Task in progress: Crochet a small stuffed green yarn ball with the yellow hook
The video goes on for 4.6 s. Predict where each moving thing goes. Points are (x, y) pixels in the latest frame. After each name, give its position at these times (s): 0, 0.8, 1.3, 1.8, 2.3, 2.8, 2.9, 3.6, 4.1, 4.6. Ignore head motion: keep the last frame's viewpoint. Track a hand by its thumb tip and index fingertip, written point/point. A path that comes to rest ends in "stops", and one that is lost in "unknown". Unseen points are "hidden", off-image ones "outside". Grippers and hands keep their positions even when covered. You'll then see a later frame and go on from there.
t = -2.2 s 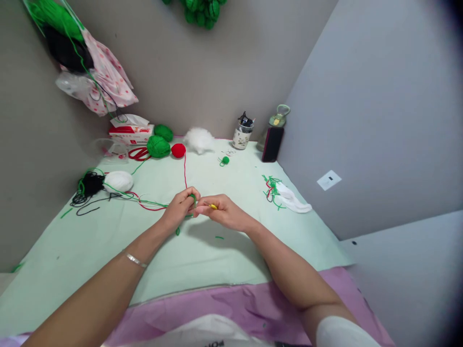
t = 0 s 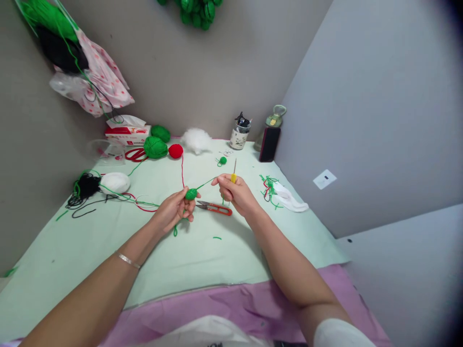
yellow crochet hook: (234, 177) (233, 178) (208, 203) (218, 191) (208, 195) (219, 186) (213, 190) (221, 183) (210, 193) (212, 188)
small green crocheted ball: (191, 195) (219, 180) (233, 172) stops
orange thread snips: (215, 208) (215, 208) (203, 206) (215, 199) (229, 192) stops
green working yarn with starting stitches: (176, 229) (176, 229) (176, 229) (174, 210) (181, 208) (185, 196) (186, 198) (185, 190) (184, 194) (195, 192)
left hand: (193, 186)/(199, 197) (186, 184)/(192, 193) (182, 183)/(188, 189) (171, 180)/(178, 183) (181, 181)/(186, 183) (184, 183)/(189, 188) (184, 183)/(190, 187) (193, 191)/(193, 193) (197, 197)/(195, 198) (200, 197)/(198, 199)
right hand: (217, 176)/(213, 185) (224, 177)/(221, 173) (211, 201)/(203, 198) (217, 192)/(211, 192) (190, 200)/(193, 205) (203, 185)/(205, 191) (196, 191)/(197, 195) (205, 183)/(207, 192) (193, 203)/(195, 201) (198, 195)/(204, 197)

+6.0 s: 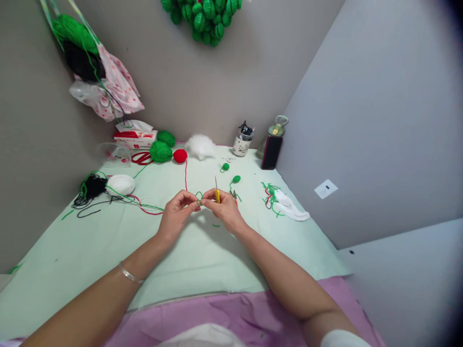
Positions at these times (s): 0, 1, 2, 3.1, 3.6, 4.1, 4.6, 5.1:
yellow crochet hook: (218, 196) (220, 194) (216, 196) hidden hidden (217, 219) (226, 206) (221, 232)

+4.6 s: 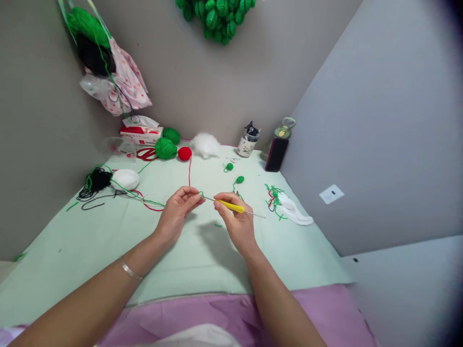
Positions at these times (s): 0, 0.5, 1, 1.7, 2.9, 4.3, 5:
yellow crochet hook: (231, 206) (226, 232) (251, 225) (246, 217) (253, 224) (253, 220) (239, 260)
green working yarn with starting stitches: (201, 195) (207, 203) (214, 217) (217, 223) (215, 226) (221, 230) (216, 218)
left hand: (202, 194)/(197, 193) (209, 202)/(204, 198) (213, 214)/(207, 206) (218, 221)/(214, 218) (213, 213)/(225, 212) (222, 226)/(224, 206) (224, 232)/(215, 202)
right hand: (215, 202)/(214, 200) (216, 217)/(208, 211) (232, 218)/(219, 218) (228, 216)/(220, 218) (234, 225)/(228, 227) (234, 222)/(228, 223) (224, 235)/(214, 224)

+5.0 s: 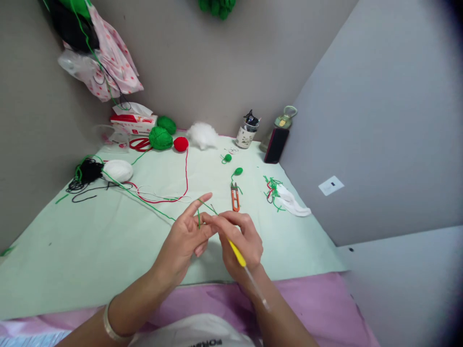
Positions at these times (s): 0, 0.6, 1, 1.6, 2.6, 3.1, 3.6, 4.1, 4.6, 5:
yellow crochet hook: (237, 254) (252, 217) (252, 217) (253, 227) (226, 257) (249, 225) (252, 216) (253, 216) (225, 260) (249, 222)
left hand: (222, 225)/(212, 194) (218, 220)/(219, 199) (216, 219)/(217, 200) (217, 218)/(218, 201) (216, 219)/(214, 199) (219, 219)/(219, 204) (217, 218)/(219, 205) (217, 217)/(219, 207) (215, 216)/(213, 199) (220, 219)/(222, 206)
right hand: (222, 229)/(210, 217) (228, 216)/(219, 214) (230, 215)/(222, 214) (231, 220)/(223, 215) (218, 232)/(206, 224) (224, 221)/(214, 218) (233, 213)/(223, 214) (232, 213)/(223, 213) (218, 233)/(204, 226) (227, 215)/(218, 215)

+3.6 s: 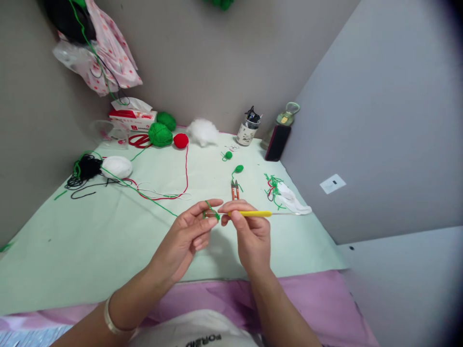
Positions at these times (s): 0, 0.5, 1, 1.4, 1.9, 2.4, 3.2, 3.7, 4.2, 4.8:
yellow crochet hook: (255, 213) (256, 213) (227, 257) (252, 220) (264, 215) (256, 207) (232, 247) (255, 220) (241, 250) (253, 221)
right hand: (235, 210)/(224, 211) (234, 210)/(224, 210) (220, 230)/(206, 223) (229, 212)/(219, 212) (240, 211)/(231, 210) (241, 209)/(229, 212) (221, 225)/(209, 216) (233, 216)/(223, 216) (224, 229)/(210, 221) (230, 215)/(219, 214)

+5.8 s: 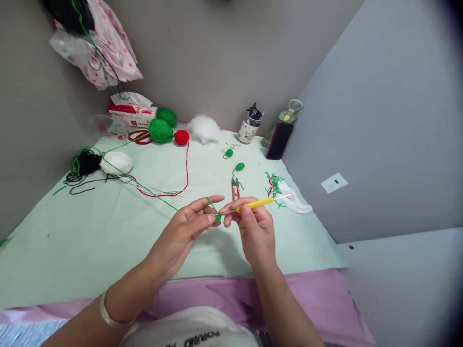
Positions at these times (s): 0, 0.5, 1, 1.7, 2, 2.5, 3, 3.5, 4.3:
yellow crochet hook: (255, 204) (262, 214) (247, 228) (239, 246) (262, 210) (255, 207) (247, 209) (249, 219) (241, 235)
green working yarn with starting stitches: (218, 219) (214, 211) (216, 213) (214, 211) (214, 213) (216, 214) (220, 215) (219, 211) (211, 203)
left hand: (219, 212)/(224, 197) (216, 210)/(218, 196) (216, 208)/(220, 199) (216, 210)/(216, 194) (215, 209)/(217, 196) (215, 209)/(216, 197) (220, 211)/(220, 198) (221, 215)/(217, 195) (218, 212)/(210, 184)
right hand: (243, 205)/(230, 210) (239, 212)/(227, 211) (230, 216)/(218, 211) (223, 225)/(210, 219) (243, 210)/(231, 211) (239, 204)/(227, 206) (221, 210)/(223, 208) (222, 207)/(224, 208) (219, 218)/(210, 210)

